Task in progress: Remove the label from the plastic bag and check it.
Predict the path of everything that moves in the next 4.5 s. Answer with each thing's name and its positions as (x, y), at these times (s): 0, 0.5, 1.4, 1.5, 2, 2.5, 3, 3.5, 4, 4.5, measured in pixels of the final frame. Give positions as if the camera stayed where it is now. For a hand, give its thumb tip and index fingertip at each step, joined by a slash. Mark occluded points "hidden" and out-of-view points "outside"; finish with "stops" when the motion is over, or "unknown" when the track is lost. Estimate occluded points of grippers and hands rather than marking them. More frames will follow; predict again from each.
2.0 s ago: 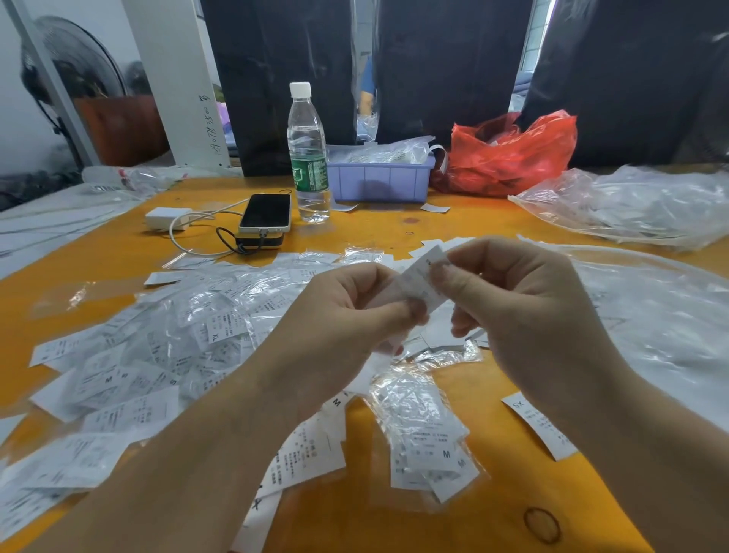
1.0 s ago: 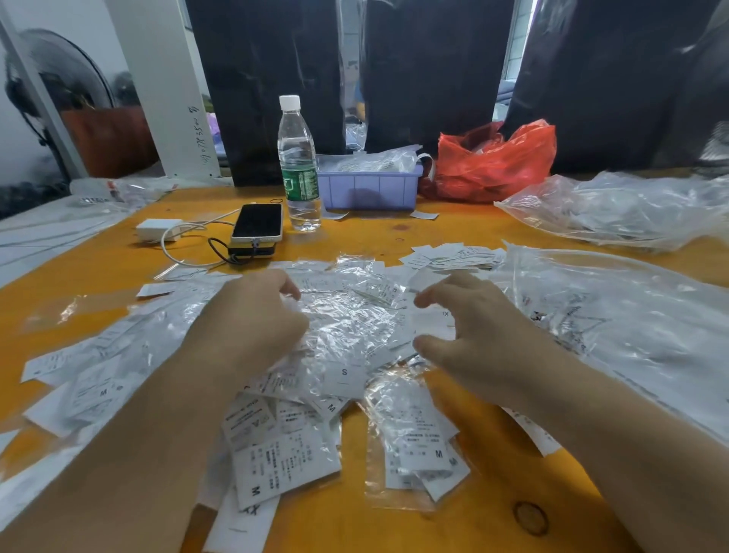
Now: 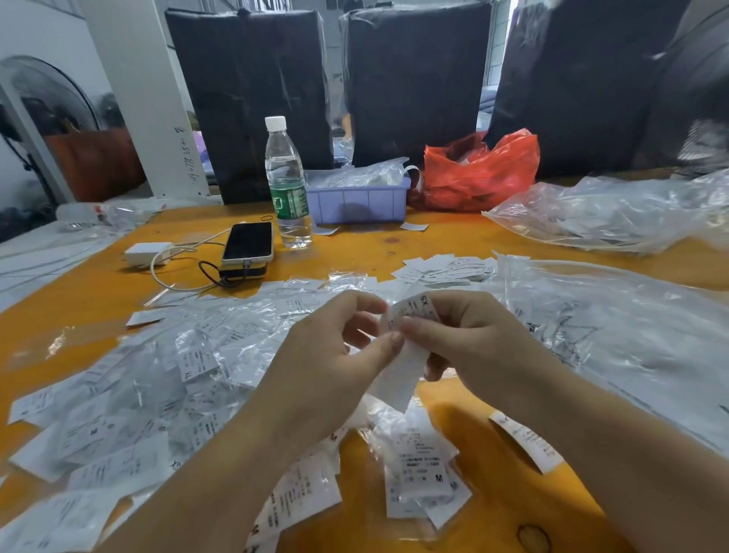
white XS size label: (410, 317) (384, 311) (409, 356) (413, 357) (433, 374) (431, 372) (419, 352) (382, 299) (366, 313) (352, 326)
white paper label: (401, 371) (429, 330) (539, 401) (539, 401) (539, 401) (539, 401) (539, 401) hidden hidden hidden
small transparent plastic bag: hidden hidden hidden hidden hidden (555, 334) (562, 309) (399, 296) (400, 320) (391, 319)
left hand: (403, 331)/(396, 310) (383, 319)/(376, 317) (414, 357)/(422, 360) (419, 360)/(427, 361) (432, 379)/(450, 368) (434, 382)/(445, 381) (420, 363)/(434, 346) (398, 295)/(400, 337) (394, 314)/(402, 334) (393, 310)/(393, 334)
right hand: (399, 322)/(390, 336) (443, 298)/(432, 294) (586, 320)/(546, 310) (623, 334)/(576, 319) (607, 390)/(583, 366) (554, 334)/(546, 313) (584, 299)/(570, 276) (390, 266)/(391, 234) (390, 303)/(404, 259) (385, 305)/(402, 263)

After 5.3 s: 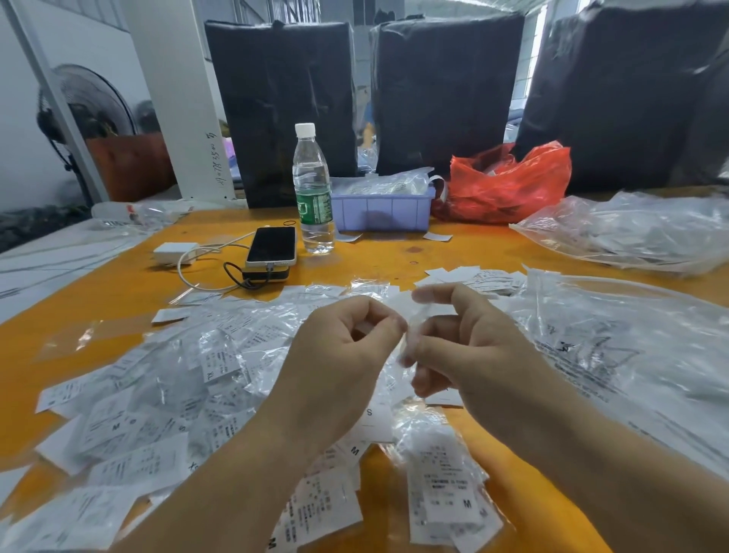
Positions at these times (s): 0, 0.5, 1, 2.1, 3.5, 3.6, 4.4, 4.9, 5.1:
white XS size label: (370, 330) (365, 327) (368, 325) (390, 298) (373, 302) (377, 304) (376, 319) (379, 310) (391, 308)
small transparent plastic bag: (408, 325) (405, 329) (402, 343) (420, 333) (419, 322) (416, 322) (412, 333) (409, 339) (413, 329)
left hand: (400, 315)/(409, 335) (408, 311)/(402, 333) (411, 319)/(404, 325) (365, 306)/(394, 318) (382, 323)/(391, 317) (382, 324)/(398, 323) (393, 323)/(402, 340) (403, 310)/(407, 323) (407, 311)/(410, 325)
right hand: (398, 342)/(404, 298) (409, 324)/(405, 338) (398, 330)/(394, 343) (412, 328)/(419, 318) (419, 313)/(417, 318) (423, 317)/(415, 323) (419, 325)/(409, 334) (411, 338)/(403, 345) (415, 336)/(402, 318)

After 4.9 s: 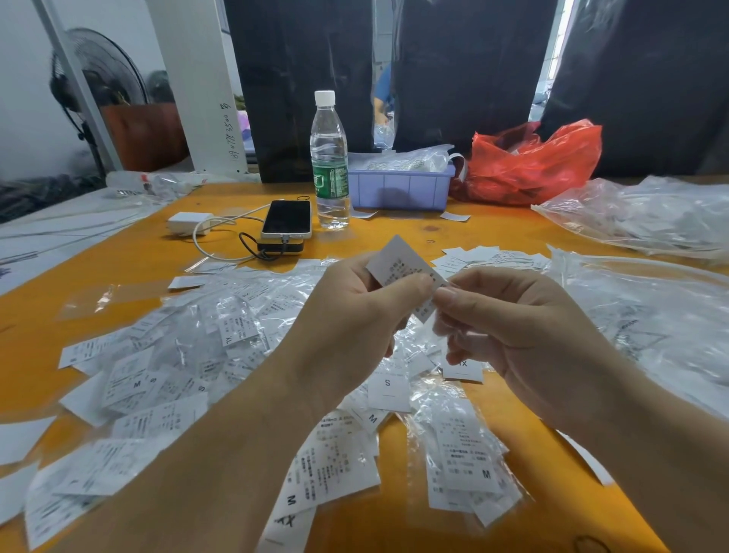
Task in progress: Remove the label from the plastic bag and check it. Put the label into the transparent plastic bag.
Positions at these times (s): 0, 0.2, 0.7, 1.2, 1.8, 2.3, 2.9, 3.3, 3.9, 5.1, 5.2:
white XS size label: (406, 277) (417, 277) (429, 282) (433, 276) (465, 301) (472, 319) (418, 304) hidden hidden hidden hidden
small transparent plastic bag: (437, 306) (439, 298) (437, 290) (437, 284) (461, 301) (469, 315) (418, 304) hidden hidden hidden hidden
white XL size label: (464, 369) (464, 369) (464, 369) (464, 369) (464, 369) (464, 369) (464, 369) (464, 369) hidden (451, 313) (446, 310)
left hand: (430, 278)/(432, 293) (433, 281)/(435, 295) (415, 269)/(425, 289) (427, 280)/(430, 295) (432, 279)/(441, 292) (442, 293)/(451, 293) (397, 274)/(399, 275) (369, 304)/(361, 278) (432, 381)/(414, 323) (453, 329)/(441, 300) (462, 322)/(441, 292)
right hand: (441, 305)/(431, 312) (443, 303)/(427, 287) (449, 294)/(444, 271) (446, 297)/(443, 261) (438, 296)/(445, 258) (450, 284)/(446, 257) (432, 308)/(440, 267) (423, 330)/(422, 307) (432, 341)/(419, 338) (448, 313)/(436, 273) (443, 319)/(434, 264)

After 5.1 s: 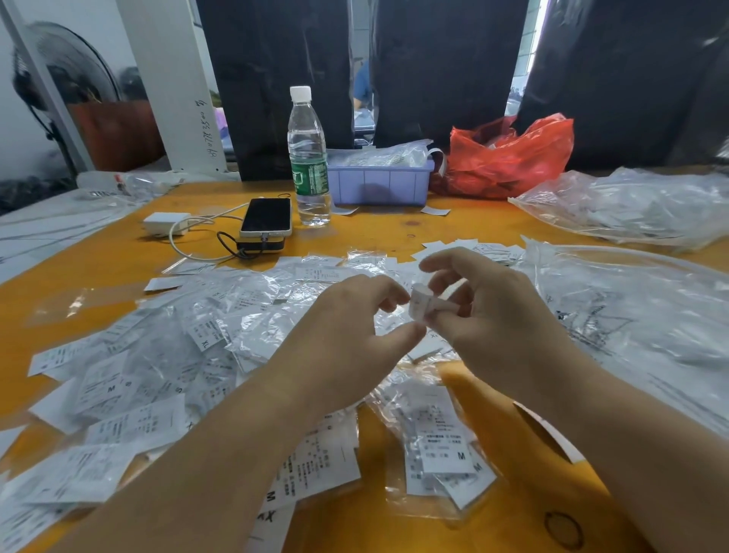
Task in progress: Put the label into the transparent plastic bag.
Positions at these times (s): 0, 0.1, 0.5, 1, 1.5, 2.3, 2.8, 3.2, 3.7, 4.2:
white XL size label: (426, 304) (421, 302) (416, 294) (451, 325) (461, 335) (415, 314) (391, 297) (401, 304) (390, 293) (393, 302)
small transparent plastic bag: hidden hidden hidden hidden hidden (456, 320) (433, 297) (451, 303) (439, 307) (457, 294)
left hand: (429, 321)/(418, 293) (437, 313)/(417, 284) (424, 299)/(424, 283) (457, 340)/(463, 322) (461, 352)/(472, 345) (427, 306)/(436, 299) (405, 288)/(412, 275) (417, 296)/(420, 278) (405, 283)/(410, 272) (413, 297)/(412, 275)
right hand: (425, 305)/(412, 266) (419, 311)/(410, 258) (407, 316)/(404, 276) (594, 325)/(568, 332) (626, 343)/(592, 301) (429, 287)/(434, 240) (420, 307)/(434, 259) (490, 292)/(446, 292) (434, 290)/(425, 302) (483, 299)/(461, 276)

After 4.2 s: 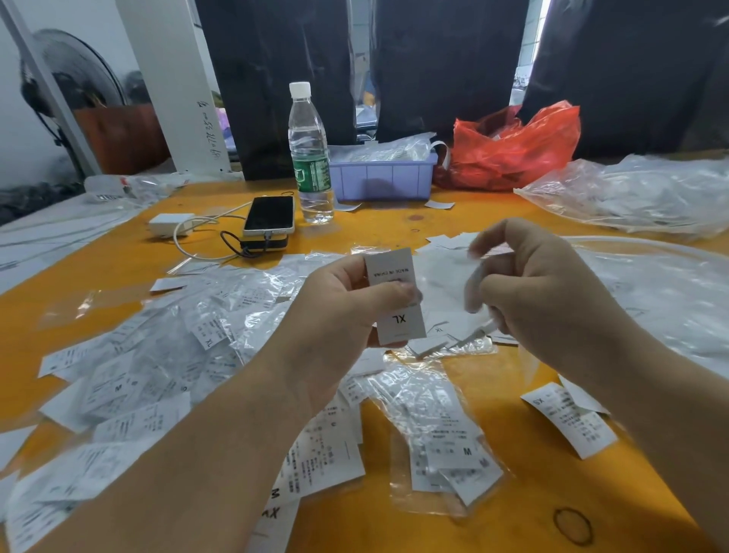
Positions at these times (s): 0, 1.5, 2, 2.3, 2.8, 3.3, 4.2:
white XL size label: (395, 296) (347, 246) (380, 247) (362, 236) (400, 255) (421, 307) (424, 296)
small transparent plastic bag: (461, 287) (437, 302) (448, 287) (453, 272) (465, 247) (447, 256) (467, 239)
small transparent plastic bag: (524, 356) (508, 377) (505, 363) (512, 357) (514, 344) (513, 348) (507, 338)
left hand: (415, 291)/(415, 269) (352, 220)/(353, 220) (374, 239)/(380, 233) (366, 256)/(375, 242) (384, 256)/(407, 269) (426, 277)/(433, 305) (406, 292)/(427, 305)
right hand: (488, 292)/(464, 269) (426, 300)/(448, 307) (436, 295)/(444, 303) (454, 273)/(449, 270) (461, 264)/(468, 263) (462, 260)/(433, 253) (467, 235)/(465, 267)

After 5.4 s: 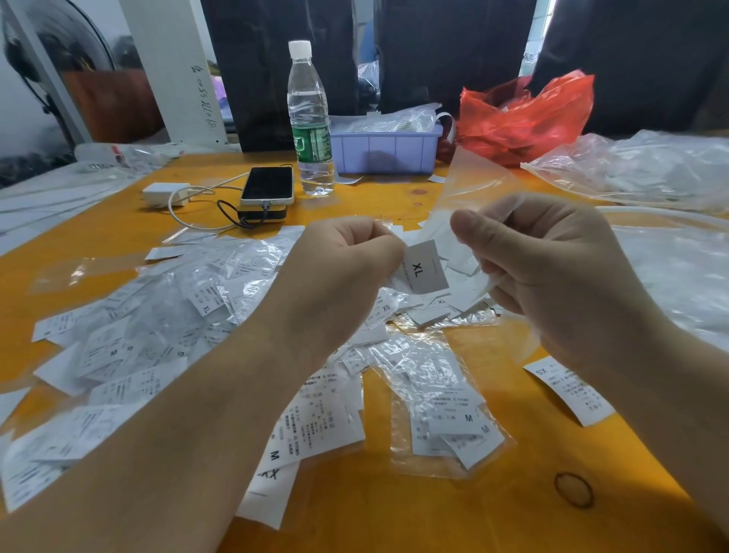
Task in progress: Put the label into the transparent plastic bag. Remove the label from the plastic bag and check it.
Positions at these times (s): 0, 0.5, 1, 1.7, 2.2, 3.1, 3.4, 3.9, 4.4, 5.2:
white XL size label: (415, 268) (409, 249) (425, 248) (478, 235) (453, 229) hidden hidden hidden hidden hidden
small transparent plastic bag: (465, 211) (452, 215) (440, 238) (475, 231) (453, 227) hidden hidden hidden hidden hidden
white XL size label: hidden hidden hidden hidden hidden hidden hidden hidden (430, 313) (392, 233)
small transparent plastic bag: (513, 331) (510, 328) (509, 326) (502, 334) (526, 325) hidden hidden hidden hidden (492, 343)
left hand: (396, 251)/(411, 266) (403, 232)/(412, 249) (415, 228)/(423, 251) (424, 243)/(426, 239) (413, 246)/(424, 262) (439, 308)/(434, 281) (426, 297)/(429, 286) (413, 290)/(415, 284) (408, 271)/(414, 276) (414, 223)/(422, 231)
right hand: (462, 213)/(471, 252) (445, 240)/(437, 257) (443, 244)/(439, 265) (432, 260)/(432, 280) (455, 240)/(445, 246) (440, 285)/(430, 279) (415, 312)/(438, 301) (447, 290)/(443, 289) (446, 292)/(447, 304) (422, 278)/(430, 289)

